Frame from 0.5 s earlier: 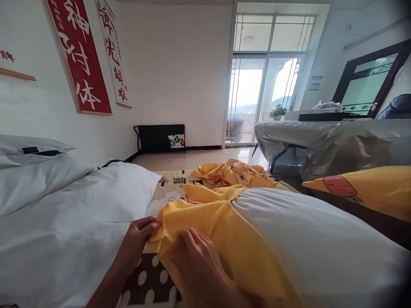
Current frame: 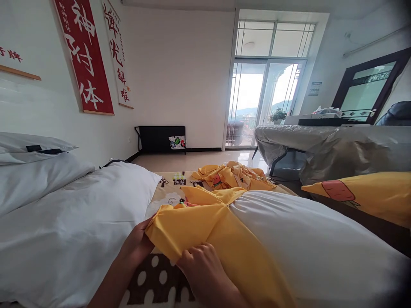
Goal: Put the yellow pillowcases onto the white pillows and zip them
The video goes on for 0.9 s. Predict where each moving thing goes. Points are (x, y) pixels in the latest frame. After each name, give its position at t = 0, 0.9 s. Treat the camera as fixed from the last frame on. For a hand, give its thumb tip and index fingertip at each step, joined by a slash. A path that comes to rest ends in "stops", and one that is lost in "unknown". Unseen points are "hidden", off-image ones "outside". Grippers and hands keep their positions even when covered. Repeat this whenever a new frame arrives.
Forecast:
left hand: (163, 217)/(171, 212) (179, 238)/(174, 253)
right hand: (187, 264)/(184, 269) (178, 244)/(181, 252)

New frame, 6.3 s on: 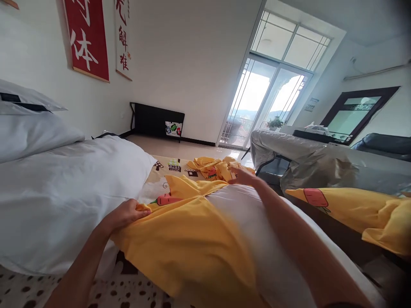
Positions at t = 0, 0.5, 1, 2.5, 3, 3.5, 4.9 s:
yellow pillowcase with carrot print: (193, 233) (193, 218) (195, 203) (196, 215) (200, 215) (217, 215) (206, 218)
white pillow: (283, 244) (281, 233) (285, 222) (323, 248) (331, 250) stops
left hand: (152, 212)/(138, 216) (156, 209)/(152, 211) (150, 221)/(152, 216) unknown
right hand: (229, 179)/(229, 173) (240, 169)/(244, 170) (252, 202)/(243, 193) (174, 169)/(187, 184) (188, 169)/(193, 177) (175, 192)/(181, 200) (180, 193)/(175, 186)

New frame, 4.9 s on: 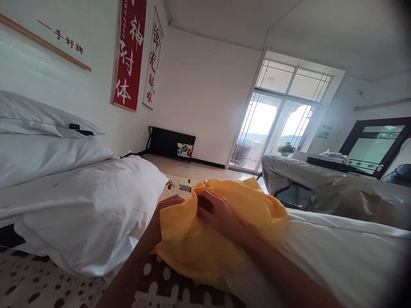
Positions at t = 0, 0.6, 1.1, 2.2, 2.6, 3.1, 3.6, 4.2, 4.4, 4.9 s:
left hand: (187, 211)/(188, 215) (184, 227)/(183, 233) (181, 225)/(179, 229) (189, 211)/(188, 210) (173, 199)/(168, 198) (176, 200)/(169, 195) (179, 201)/(179, 210) (178, 197)/(175, 208) (187, 205)/(184, 204) (179, 202)/(179, 196)
right hand: (197, 208)/(192, 201) (195, 223)/(190, 218) (190, 223)/(189, 221) (202, 204)/(204, 209) (207, 184)/(205, 180) (190, 201)/(192, 211) (194, 196)/(194, 192) (190, 198)/(195, 195) (188, 197)/(191, 196) (193, 209)/(197, 199)

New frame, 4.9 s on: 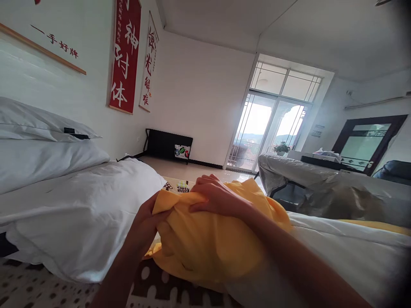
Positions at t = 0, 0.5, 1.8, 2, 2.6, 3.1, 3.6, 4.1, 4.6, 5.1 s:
yellow pillowcase with carrot print: (217, 233) (217, 229) (216, 235) (221, 234) (232, 228) (233, 228) (226, 233) (226, 234) (225, 237) (228, 238)
left hand: (175, 205)/(174, 198) (175, 199)/(173, 199) (172, 200)/(171, 199) (188, 206)/(180, 199) (191, 209)/(196, 207) (191, 208)/(191, 215) (182, 210)/(179, 221) (185, 215)/(183, 216) (198, 218)/(193, 215) (187, 215)/(187, 222)
right hand: (189, 211)/(193, 201) (215, 192)/(227, 191) (181, 202)/(188, 206) (190, 191)/(195, 198) (224, 172)/(216, 173) (225, 175)/(219, 176) (226, 183)/(218, 184) (202, 185)/(203, 189) (188, 192)/(196, 200) (197, 197)/(201, 204)

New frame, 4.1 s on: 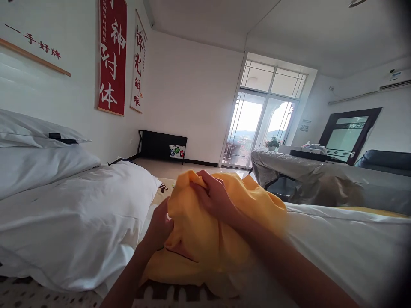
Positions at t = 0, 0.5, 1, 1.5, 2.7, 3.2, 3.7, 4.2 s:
yellow pillowcase with carrot print: (217, 229) (216, 232) (217, 233) (215, 232) (208, 229) (210, 230) (203, 230) (197, 231)
left hand: (178, 214)/(176, 215) (189, 216)/(185, 213) (178, 214)/(178, 221) (192, 219)/(185, 225) (186, 210)/(179, 215) (186, 210)/(182, 209) (170, 204)/(165, 203) (148, 193)/(147, 195)
right hand: (192, 184)/(193, 188) (178, 191)/(186, 198) (186, 195)/(191, 202) (185, 192)/(184, 193) (188, 185)/(187, 188) (179, 189)/(181, 194) (154, 193)/(169, 195) (209, 202)/(215, 200)

